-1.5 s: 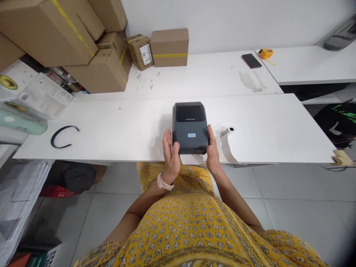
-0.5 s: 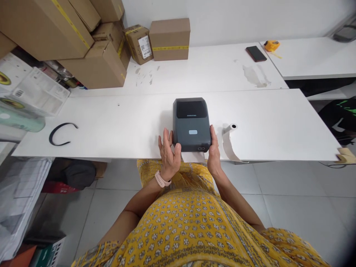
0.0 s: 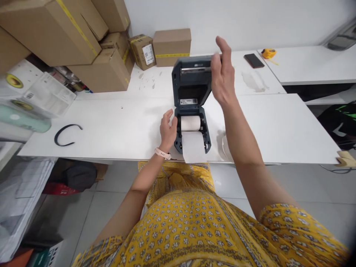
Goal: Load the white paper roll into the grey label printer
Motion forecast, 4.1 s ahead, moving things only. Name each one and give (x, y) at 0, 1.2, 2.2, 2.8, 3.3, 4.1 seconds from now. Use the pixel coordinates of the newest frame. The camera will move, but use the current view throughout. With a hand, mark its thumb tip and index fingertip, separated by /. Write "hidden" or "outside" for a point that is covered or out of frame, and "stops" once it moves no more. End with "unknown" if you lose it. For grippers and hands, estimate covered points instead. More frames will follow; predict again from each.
large white paper roll: (190, 123) (217, 110) (213, 113) stops
small white paper roll: (222, 138) (222, 138) hidden (193, 125) (191, 119) (190, 131)
left hand: (177, 115)/(173, 109) (178, 129)/(175, 110) (176, 129)/(176, 112) (176, 129)/(177, 112) (178, 127)/(179, 115) (191, 139)/(192, 141)
right hand: (212, 60)/(208, 37) (218, 124)/(205, 102) unknown

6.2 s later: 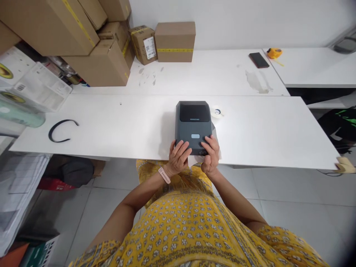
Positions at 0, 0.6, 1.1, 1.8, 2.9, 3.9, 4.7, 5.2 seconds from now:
grey label printer: (194, 128) (195, 128) (194, 129) (194, 128) (193, 110) (193, 108) (193, 111) (193, 111)
small white paper roll: (191, 131) (191, 131) (191, 131) (191, 131) (191, 131) (190, 132) (230, 135) (234, 145)
left hand: (189, 158)/(193, 152) (188, 164)/(189, 156) (197, 158)/(193, 166) (168, 148)/(172, 145) (182, 139)/(190, 137) (183, 128)/(172, 117) (189, 128)/(177, 112) (179, 128)/(167, 109)
right hand: (208, 157)/(203, 143) (213, 156)/(203, 143) (214, 156)/(204, 143) (202, 142)/(195, 138) (223, 45)/(215, 37) (189, 132)/(188, 128) (224, 134)/(223, 129) (218, 123)/(218, 107)

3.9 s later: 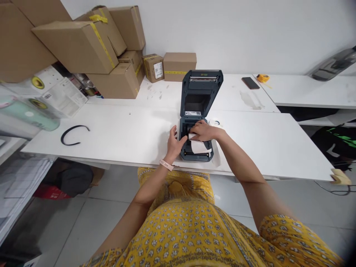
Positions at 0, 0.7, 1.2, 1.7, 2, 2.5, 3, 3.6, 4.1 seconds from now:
grey label printer: (196, 118) (196, 120) (196, 121) (196, 118) (195, 118) (196, 118) (196, 120) (197, 122) (200, 134)
large white paper roll: (215, 124) (215, 124) (218, 125) (212, 120) (194, 132) stops
small white paper roll: (194, 136) (224, 139) (226, 142) stops
left hand: (186, 136)/(177, 126) (192, 136)/(182, 122) (183, 135)/(173, 118) (182, 135)/(176, 121) (182, 134)/(176, 123) (182, 134)/(183, 126) (187, 167)/(193, 157) (189, 164)/(193, 165) (191, 167)/(193, 168)
right hand: (192, 139)/(191, 136) (224, 142)/(223, 138) (218, 132)/(217, 118) (212, 130)/(206, 118) (192, 140)/(188, 128) (190, 132)/(186, 124) (201, 141)/(194, 142) (224, 53)/(212, 61) (211, 148)/(206, 137)

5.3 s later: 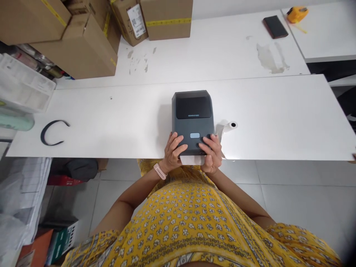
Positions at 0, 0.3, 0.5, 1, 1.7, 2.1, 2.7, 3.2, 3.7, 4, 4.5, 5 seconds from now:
grey label printer: (193, 123) (194, 126) (193, 128) (191, 127) (192, 125) (192, 127) (192, 114) (191, 105) stops
large white paper roll: (190, 121) (190, 121) (190, 121) (190, 121) (190, 121) (190, 121) (190, 121) (190, 121) (190, 121) (190, 120) (224, 114) (223, 107)
left hand: (192, 160)/(185, 148) (190, 159)/(186, 145) (171, 160)/(173, 150) (193, 158)/(195, 170) (166, 157)/(172, 163) (175, 154)/(167, 135) (170, 127)/(165, 114) (175, 127)/(170, 119) (177, 125)/(174, 111) stops
right hand: (209, 158)/(201, 146) (215, 154)/(203, 144) (208, 146)/(201, 137) (209, 139)/(198, 130) (203, 144)/(192, 137) (224, 147)/(213, 124) (235, 71)/(233, 15) outside (190, 95)/(189, 63) (187, 128)/(179, 108) (223, 125)/(208, 93) (218, 114)/(219, 94)

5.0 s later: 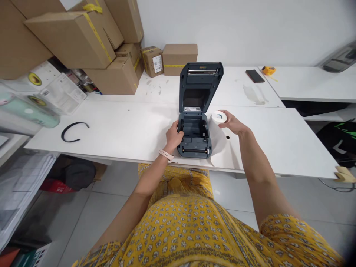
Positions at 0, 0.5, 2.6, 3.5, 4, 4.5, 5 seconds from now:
grey label printer: (195, 117) (194, 116) (195, 114) (195, 117) (195, 132) stops
small white paper roll: (227, 138) (225, 138) (194, 134) stops
left hand: (180, 133)/(181, 120) (181, 133)/(181, 120) (196, 142)/(193, 143) (192, 165)/(196, 165) (191, 164)/(190, 156) (191, 159)/(189, 150) (179, 161)/(182, 159)
right hand: (215, 127)/(216, 113) (222, 144)/(222, 137) (193, 132)/(190, 133) (223, 88)/(209, 84) (207, 153)/(200, 142) (209, 154)/(200, 142) (212, 149)/(201, 142)

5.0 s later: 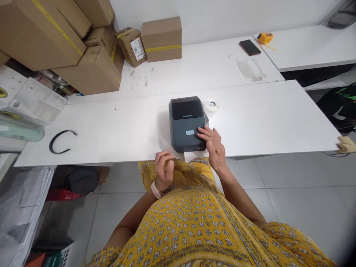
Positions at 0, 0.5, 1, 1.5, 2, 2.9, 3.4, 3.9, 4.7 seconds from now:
grey label printer: (188, 125) (189, 126) (187, 124) (189, 118) (187, 108) (187, 106) (188, 105) (188, 105) (187, 109)
small white paper roll: (182, 129) (182, 129) (182, 129) (182, 129) (182, 129) (182, 129) (183, 121) (183, 123) (227, 125)
left hand: (175, 158)/(178, 156) (193, 155)/(188, 165) (186, 156)/(184, 166) (168, 140)/(168, 126) (179, 124)/(171, 113) (175, 128)/(164, 109) (175, 128)/(165, 109) (175, 128)/(167, 109) (174, 128)/(170, 111)
right hand: (208, 141)/(195, 135) (206, 140)/(195, 134) (194, 139)/(189, 134) (214, 136)/(217, 116) (201, 70)/(213, 40) (215, 59)/(198, 64) (187, 106)/(188, 108) (182, 115)/(178, 117) (224, 129)/(224, 122)

